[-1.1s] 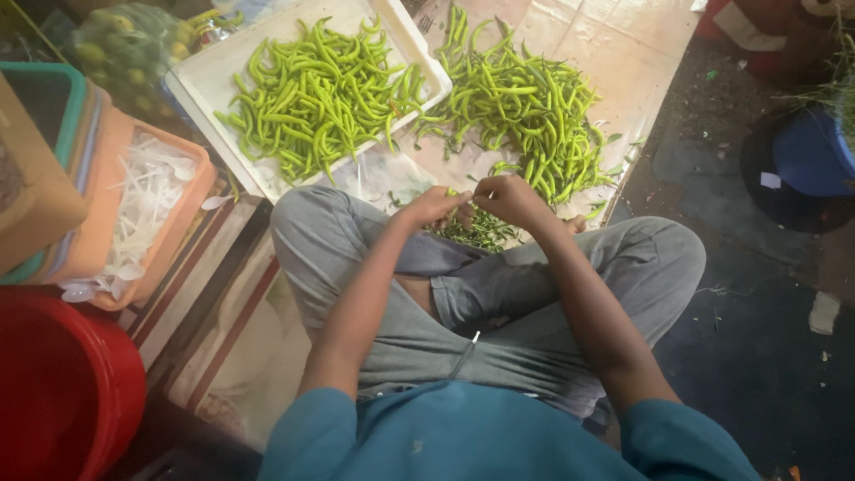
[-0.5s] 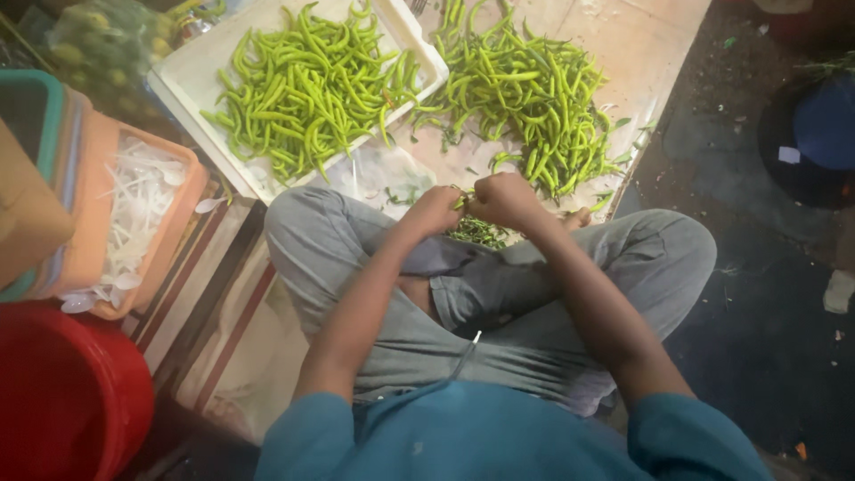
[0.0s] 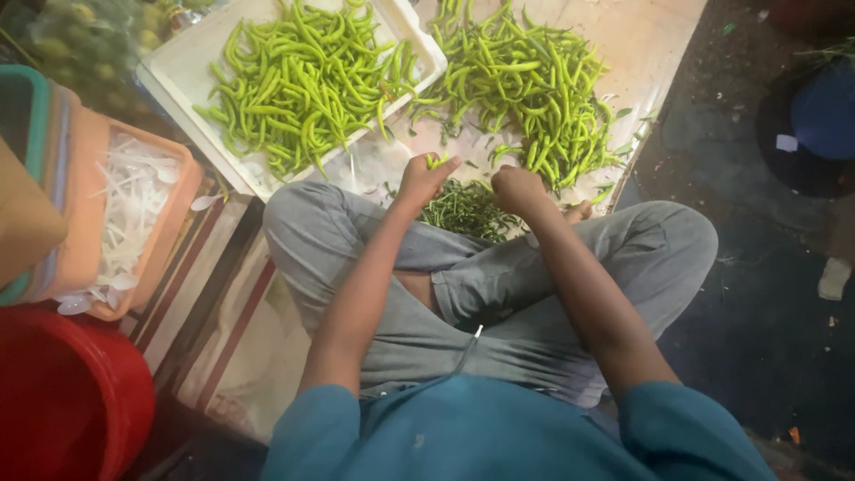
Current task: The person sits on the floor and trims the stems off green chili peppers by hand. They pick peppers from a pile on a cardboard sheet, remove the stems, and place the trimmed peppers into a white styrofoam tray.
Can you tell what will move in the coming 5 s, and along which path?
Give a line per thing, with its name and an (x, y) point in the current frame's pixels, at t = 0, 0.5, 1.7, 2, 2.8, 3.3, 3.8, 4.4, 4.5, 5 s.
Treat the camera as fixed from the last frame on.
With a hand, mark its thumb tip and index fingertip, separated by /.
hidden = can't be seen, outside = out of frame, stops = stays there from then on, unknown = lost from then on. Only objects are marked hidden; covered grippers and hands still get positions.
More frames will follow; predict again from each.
handful of green chili peppers: (434, 162) (442, 156) (438, 169) (431, 158) (451, 189) (448, 195) (435, 165) (436, 165) (443, 172) (445, 179)
curved green chili pepper: (502, 150) (502, 150) (494, 141) (484, 153) (457, 185) (452, 189) hidden hidden hidden hidden
green chili pepper: hidden hidden hidden hidden hidden hidden hidden (450, 169) (455, 170) (476, 168)
left hand: (457, 160)/(443, 174) (459, 154)/(463, 153) (457, 168)/(445, 185) (453, 153)/(443, 172) (461, 204)/(460, 196) (447, 207)/(449, 197) (453, 169)/(447, 179) (455, 169)/(454, 178) (459, 178)/(458, 186) (464, 192)/(461, 202)
right hand: (497, 193)/(498, 190) (481, 183)/(485, 179) (490, 160)/(487, 152) (488, 151)/(490, 146) (466, 196)/(470, 204) (455, 203)/(466, 202) (500, 164)/(502, 151) (458, 177)/(454, 170) (465, 177)/(459, 169) (481, 187)/(484, 195)

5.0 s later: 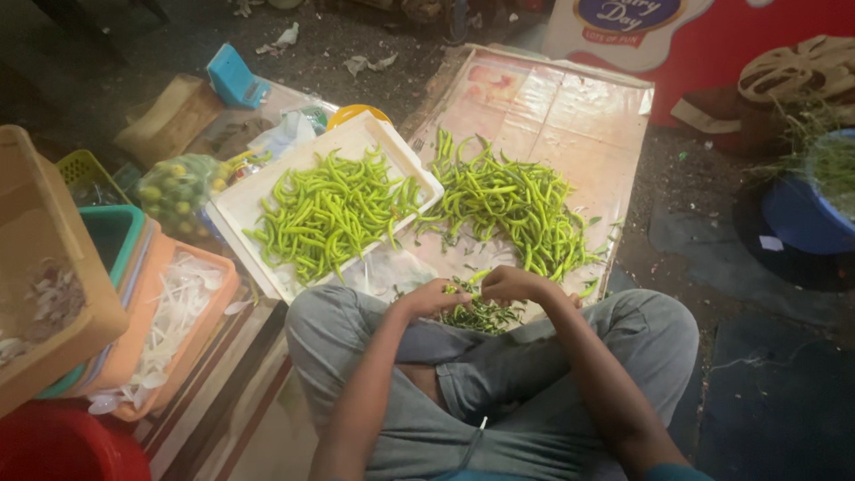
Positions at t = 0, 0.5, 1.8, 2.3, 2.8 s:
handful of green chili peppers: (450, 287) (448, 288) (448, 286) (446, 289) (432, 275)
green chili pepper: (477, 277) (460, 289) hidden hidden hidden
left hand: (468, 299)/(466, 308) (465, 290)/(466, 301) (464, 295)/(464, 300) (458, 292)/(449, 296) (450, 283)/(447, 275)
right hand: (483, 293)/(487, 301) (467, 291)/(478, 287) (471, 282)/(468, 282) (466, 292)/(477, 287) (506, 267)/(513, 272)

